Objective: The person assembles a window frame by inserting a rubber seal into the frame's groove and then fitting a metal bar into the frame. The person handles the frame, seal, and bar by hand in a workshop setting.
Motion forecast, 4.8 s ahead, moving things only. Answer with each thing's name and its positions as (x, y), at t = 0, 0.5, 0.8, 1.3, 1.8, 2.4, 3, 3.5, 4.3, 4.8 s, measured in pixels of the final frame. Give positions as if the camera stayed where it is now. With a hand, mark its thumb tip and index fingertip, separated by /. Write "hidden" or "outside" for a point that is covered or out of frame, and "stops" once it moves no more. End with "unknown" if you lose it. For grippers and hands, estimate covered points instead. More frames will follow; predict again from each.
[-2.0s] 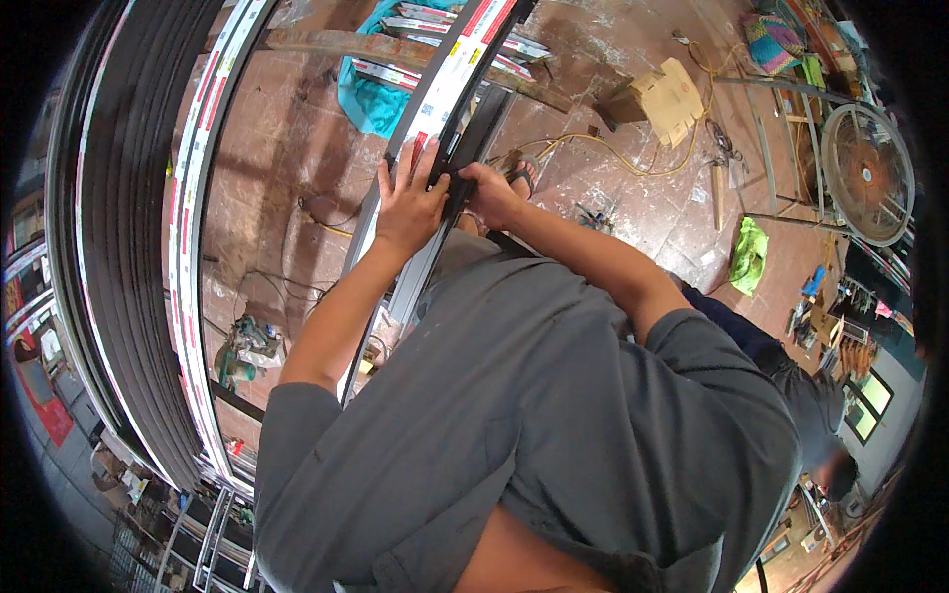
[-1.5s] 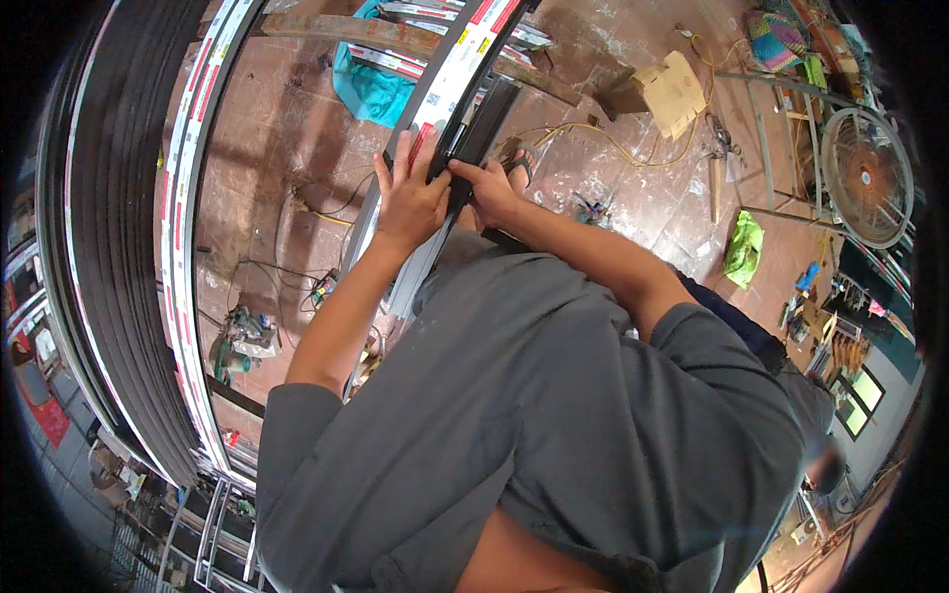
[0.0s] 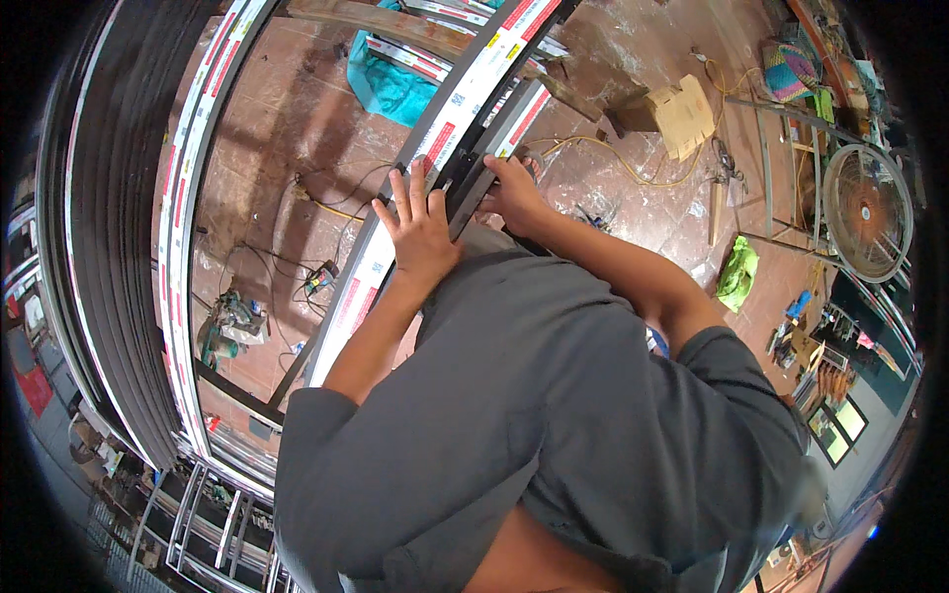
short dark metal bar with red and white film: (472, 193) (467, 180) (464, 178) (450, 181) (448, 176) (438, 170) (449, 158) (571, 166) (607, 200) (609, 123)
left hand: (457, 240)/(440, 197) (450, 231)/(431, 187) (450, 233)/(429, 187) (440, 227)/(401, 173) (437, 226)/(400, 171) (437, 222)/(400, 170) (411, 196)/(372, 164) (446, 152)/(379, 118) (437, 132)/(389, 94) (551, 25)/outside
right hand: (487, 159)/(481, 157) (471, 148)/(481, 143) (469, 148)/(481, 148) (457, 144)/(476, 142) (452, 145)/(477, 143) (447, 141)/(462, 134) (472, 147)/(472, 150) (664, 175)/(639, 166) (656, 197)/(645, 198) (636, 134)/(629, 140)

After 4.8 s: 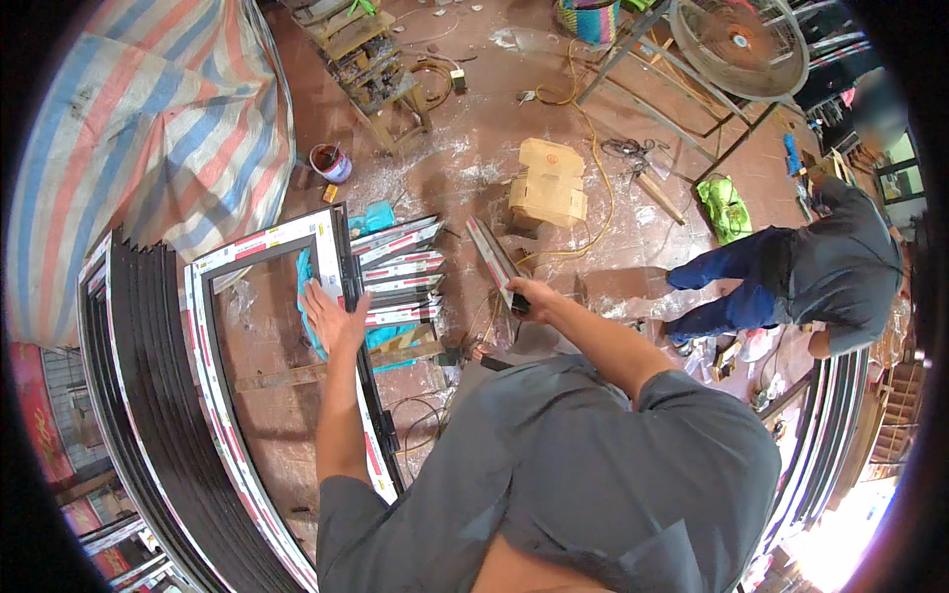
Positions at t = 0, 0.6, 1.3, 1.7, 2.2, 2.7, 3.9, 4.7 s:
short dark metal bar with red and white film: (498, 268) (487, 268) (483, 217) (473, 219) stops
left hand: (367, 298)/(311, 282) (351, 301)/(304, 285) (354, 318)/(302, 304) (357, 293)/(307, 283) (350, 263)/(314, 273) (521, 400)/(499, 394) (605, 422)/(610, 422) (573, 372)/(586, 387)
right hand: (505, 284)/(506, 290) (474, 262)/(488, 264) (485, 238)/(506, 235) (490, 245)/(493, 244) (535, 252)/(536, 245) (483, 302)/(483, 301) (482, 345)/(469, 338) (475, 352)/(454, 338)

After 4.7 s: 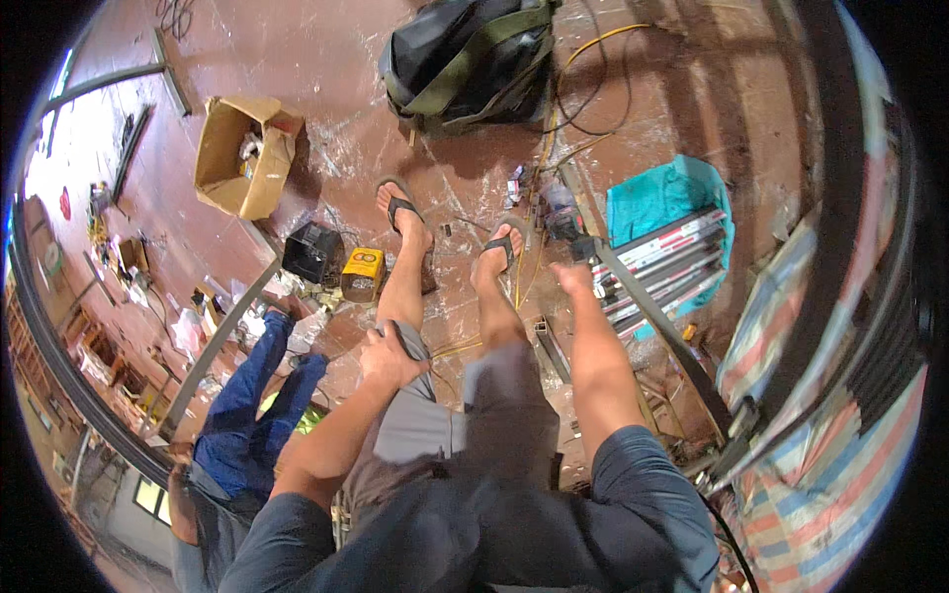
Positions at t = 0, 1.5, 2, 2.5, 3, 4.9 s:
cordless drill: (559, 215) (342, 38) outside outside (213, 4) outside
left hand: (427, 365)/(386, 325) (274, 272)/(279, 270) (140, 78)/(149, 78) unknown
right hand: (547, 267)/(574, 266) (327, 58)/(347, 5) outside outside (176, 2)/(206, 3) outside

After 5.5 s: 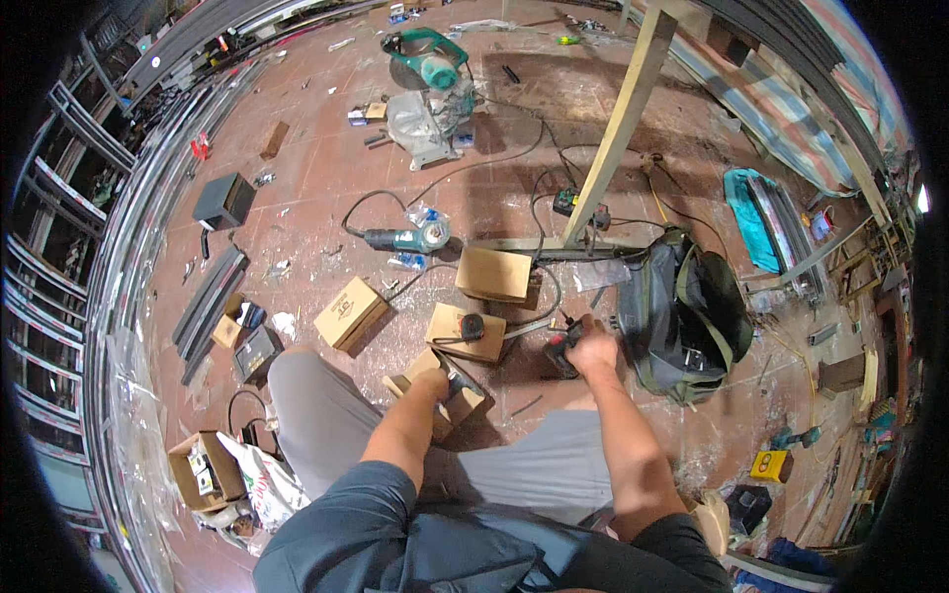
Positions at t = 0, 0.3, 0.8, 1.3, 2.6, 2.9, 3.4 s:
cordless drill: (565, 348) (559, 347) (559, 345) (557, 346) (554, 346) (555, 337) (508, 350)
clear plastic packet of blue parts: hidden hidden (456, 388) (452, 361) (468, 294) (478, 280) (481, 284)
left hand: (440, 398)/(440, 390) (446, 392)/(443, 390) (450, 397)/(446, 392) (455, 360)/(458, 353) (463, 305)/(465, 292) (464, 286)/(465, 274) (460, 281)/(454, 272)
right hand: (570, 347)/(584, 324) (571, 341)/(583, 323) (563, 338)/(578, 320) (566, 340)/(582, 321) (559, 340)/(581, 320) (554, 325)/(582, 301) (496, 284)/(492, 281)

